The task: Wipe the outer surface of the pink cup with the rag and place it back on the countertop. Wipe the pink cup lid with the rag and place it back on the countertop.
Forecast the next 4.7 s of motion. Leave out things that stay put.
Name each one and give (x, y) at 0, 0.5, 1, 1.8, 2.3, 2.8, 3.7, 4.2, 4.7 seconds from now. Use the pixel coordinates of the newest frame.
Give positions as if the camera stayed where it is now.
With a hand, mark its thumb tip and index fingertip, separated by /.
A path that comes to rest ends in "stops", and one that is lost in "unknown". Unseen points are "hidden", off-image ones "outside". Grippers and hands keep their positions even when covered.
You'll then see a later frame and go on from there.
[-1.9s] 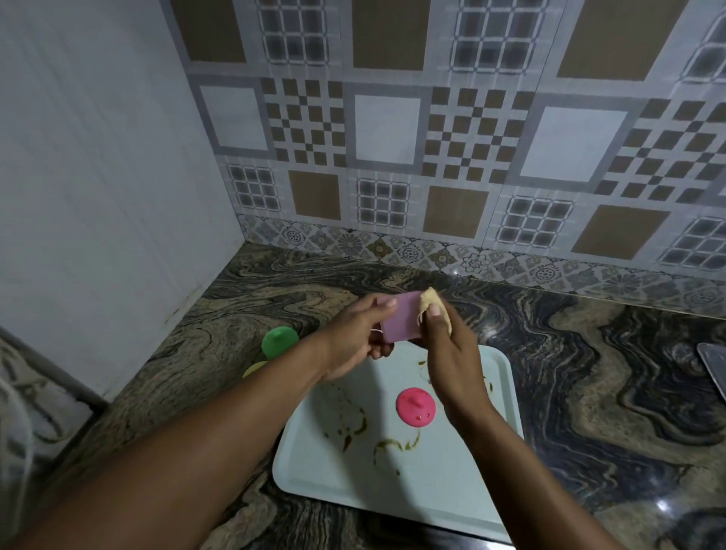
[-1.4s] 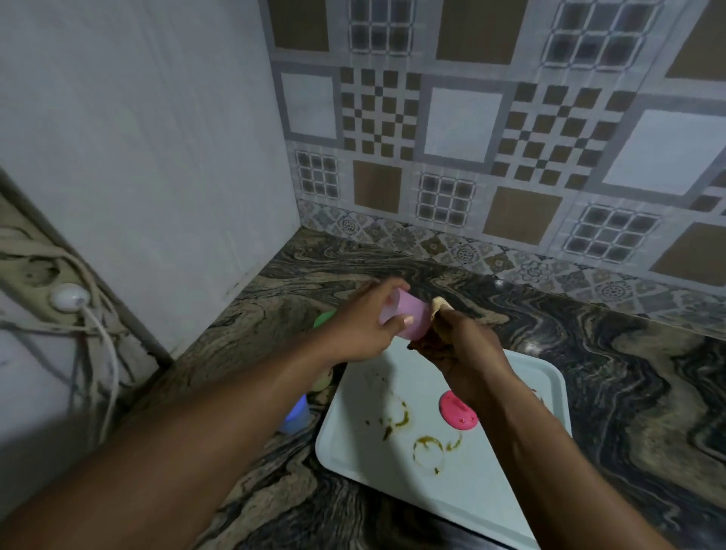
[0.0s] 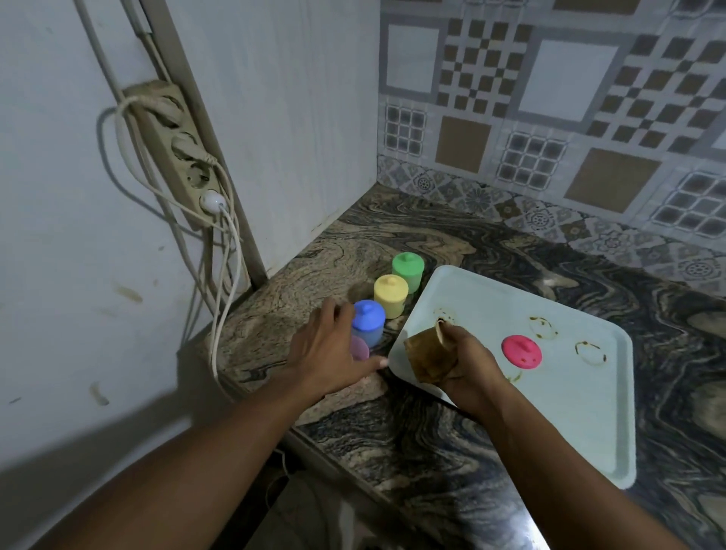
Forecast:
pink cup lid: (521, 350) (521, 350) (526, 356) (522, 324) (528, 309) (539, 296) (517, 275) (530, 279) (532, 286)
tan rag: (429, 354) (594, 355) (583, 367) (518, 340) (554, 328) (567, 301) (518, 296) (557, 290) (558, 280)
left hand: (385, 363)/(351, 316) (505, 333)/(514, 318) (529, 346)/(528, 344) (523, 312)/(524, 305) (524, 299)/(515, 300) (537, 264)/(524, 275) (512, 266)/(513, 270) (527, 274)/(524, 265) (530, 280)/(533, 271)
right hand: (444, 326)/(429, 334) (631, 337)/(598, 336) (601, 356)/(583, 355) (533, 373)/(515, 354) (566, 347)/(556, 326) (562, 299)/(555, 292) (525, 323)/(516, 302) (566, 306)/(561, 280) (561, 300)/(562, 274)

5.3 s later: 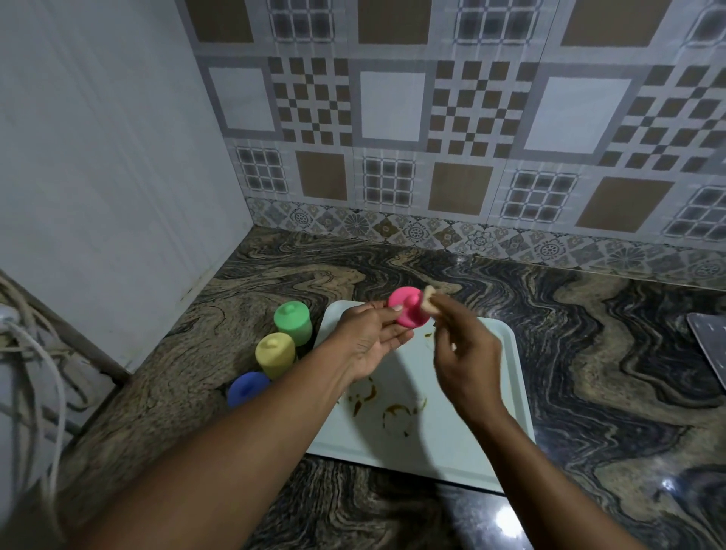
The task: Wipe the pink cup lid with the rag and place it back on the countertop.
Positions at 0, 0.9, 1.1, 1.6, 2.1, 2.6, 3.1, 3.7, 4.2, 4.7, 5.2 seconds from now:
pink cup lid: (408, 307) (408, 303) (416, 315) (401, 336) (376, 311) (378, 313) (394, 319) (389, 312) (334, 311) (219, 399) (214, 455)
tan rag: (429, 301) (442, 303) (446, 311) (437, 329) (386, 341) (392, 321) (421, 322) (413, 303) (353, 304) (335, 338) (321, 370)
left hand: (403, 311)/(402, 304) (397, 305)/(402, 293) (402, 314)/(399, 297) (398, 331)/(397, 321) (373, 301)/(364, 313) (373, 296)/(370, 311) (392, 296)/(375, 319) (386, 300)/(390, 294) (331, 299)/(332, 300) (219, 391)/(227, 383) (230, 444)/(231, 434)
right hand: (443, 325)/(433, 297) (443, 302)/(435, 295) (430, 304)/(430, 305) (446, 310)/(434, 317) (406, 359)/(388, 341) (406, 351)/(391, 329) (411, 314)/(406, 319) (416, 315)/(410, 299) (366, 327)/(355, 304) (338, 335)/(331, 329) (327, 363)/(317, 365)

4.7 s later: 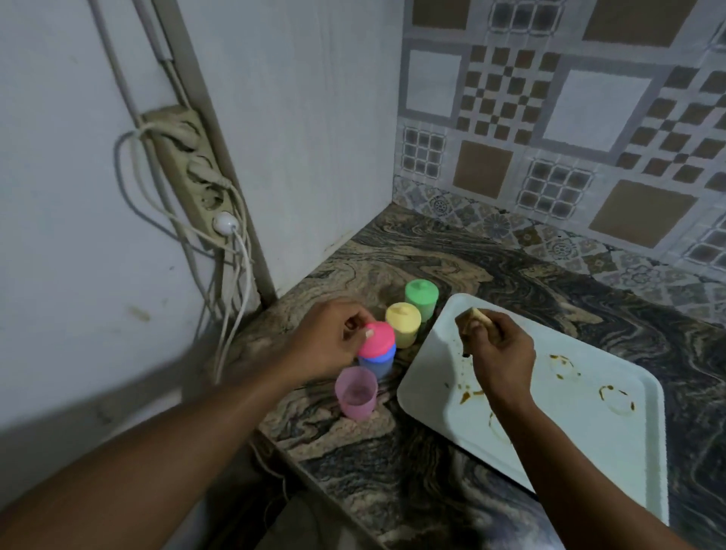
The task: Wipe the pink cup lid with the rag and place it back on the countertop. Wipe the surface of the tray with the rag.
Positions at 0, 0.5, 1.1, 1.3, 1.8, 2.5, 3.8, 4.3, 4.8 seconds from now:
pink cup lid: (375, 339) (356, 383) (360, 385) (361, 386) (375, 385) stops
tan rag: (472, 324) (449, 349) (443, 365) (447, 367) (498, 369) (472, 328) (495, 423) (534, 435) (553, 427)
left hand: (365, 334)/(371, 329) (359, 381)/(358, 373) (365, 414)/(366, 375) (365, 414)/(362, 377) (406, 412)/(396, 368) (412, 409)/(403, 413) (477, 440)/(401, 390) (517, 465)/(454, 392) (518, 460)/(474, 392)
right hand: (476, 322)/(471, 315) (457, 345)/(447, 343) (448, 344)/(437, 351) (451, 345)/(447, 351) (509, 357)/(506, 361) (466, 349)/(458, 329) (510, 460)/(486, 437) (541, 481)/(519, 454) (582, 454)/(550, 436)

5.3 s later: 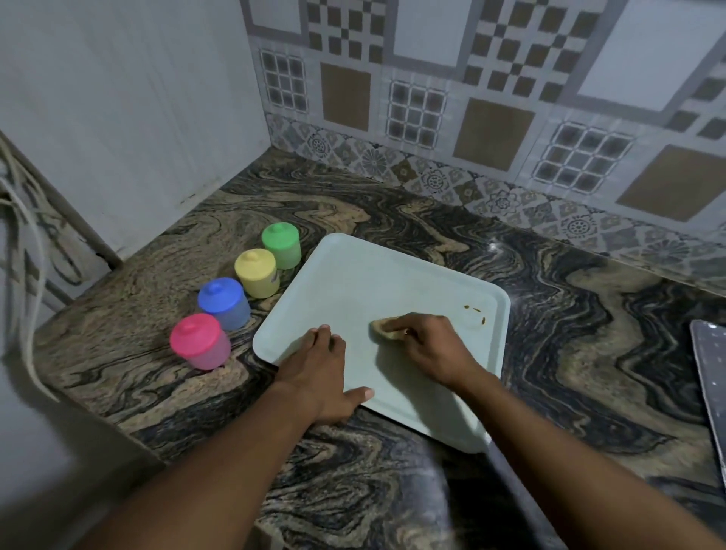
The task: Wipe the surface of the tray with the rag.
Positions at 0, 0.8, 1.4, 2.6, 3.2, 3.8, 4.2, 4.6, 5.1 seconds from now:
tan rag: (388, 329) (440, 346) (386, 312) (359, 355) (417, 269) (451, 303) (479, 296) (440, 378) (377, 329)
left hand: (370, 387)/(338, 328) (373, 385)/(338, 329) (330, 386)/(272, 309) (325, 382)/(256, 313) (329, 383)/(262, 312) (367, 407)/(309, 320) (371, 412)/(312, 324) (365, 402)/(312, 323) (338, 385)/(268, 312)
right hand: (414, 339)/(390, 327) (431, 377)/(417, 351) (393, 294)/(407, 273) (380, 346)/(353, 347) (427, 283)/(410, 280) (454, 318)/(441, 314) (493, 315)/(471, 312) (459, 392)/(438, 375) (398, 343)/(374, 331)

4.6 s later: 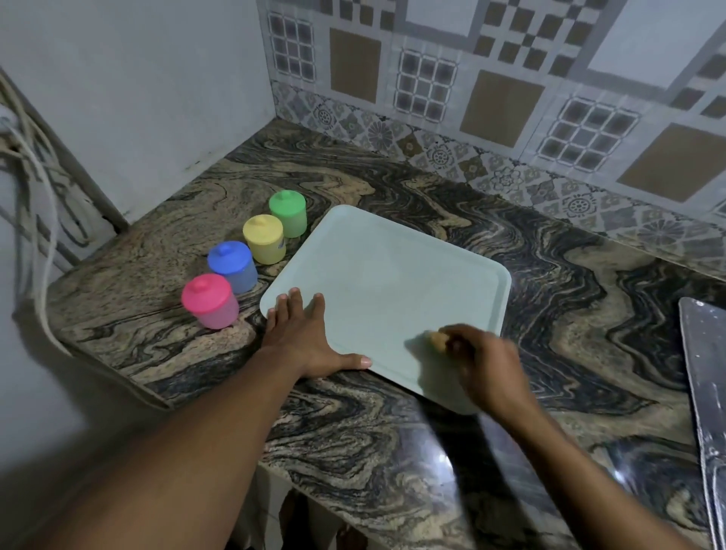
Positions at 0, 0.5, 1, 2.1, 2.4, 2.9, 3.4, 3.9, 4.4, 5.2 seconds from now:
tan rag: (440, 340) (382, 293) (354, 318) (364, 294) (369, 301) (395, 333) (394, 338) (313, 260) (379, 253) (319, 237)
left hand: (369, 361)/(318, 288) (343, 345)/(275, 276) (339, 343)/(272, 276) (338, 343)/(272, 275) (339, 345)/(282, 274) (340, 346)/(285, 273) (337, 345)/(282, 270) (329, 338)/(262, 273) (329, 338)/(265, 275) (292, 323)/(278, 336)
right hand: (458, 353)/(439, 338) (402, 307)/(379, 295) (376, 325)/(357, 320) (390, 299)/(366, 297) (367, 339)/(359, 329) (396, 372)/(384, 362) (412, 357)/(390, 344) (325, 284)/(310, 272) (398, 269)/(378, 265) (326, 259)/(312, 251)

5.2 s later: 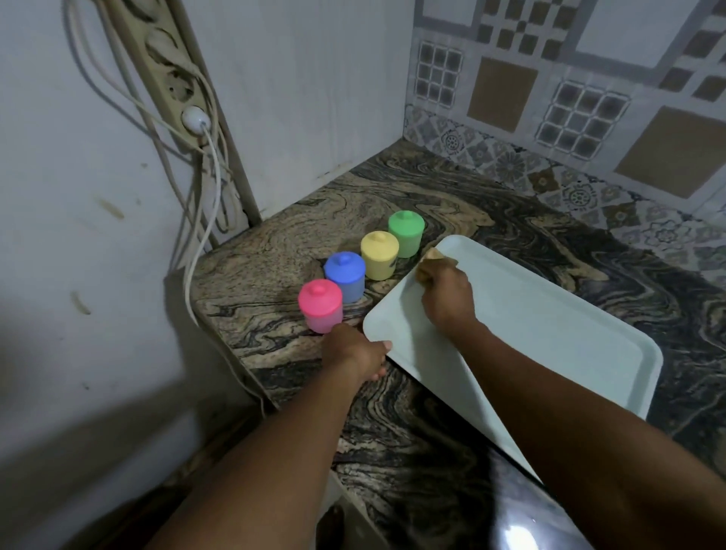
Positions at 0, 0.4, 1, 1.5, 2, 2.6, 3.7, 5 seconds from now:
tan rag: (431, 263) (443, 263) (440, 282) (527, 310) (604, 337) (573, 395) (421, 350) (422, 353)
pale green tray: (513, 354) (513, 354) (511, 348) (513, 350) (507, 354) (508, 372) (519, 371) (513, 370)
left hand: (390, 345)/(375, 355) (393, 343)/(374, 352) (395, 343)/(376, 351) (417, 349)/(387, 305) (426, 348)/(396, 312) (413, 351)/(391, 314) (418, 389)/(374, 302) (417, 387)/(370, 298)
right hand: (434, 286)/(420, 275) (460, 284)/(437, 270) (446, 307)/(433, 300) (526, 328)/(517, 334) (603, 340)/(617, 361) (601, 437)/(573, 399) (447, 379)/(419, 359) (456, 364)/(426, 359)

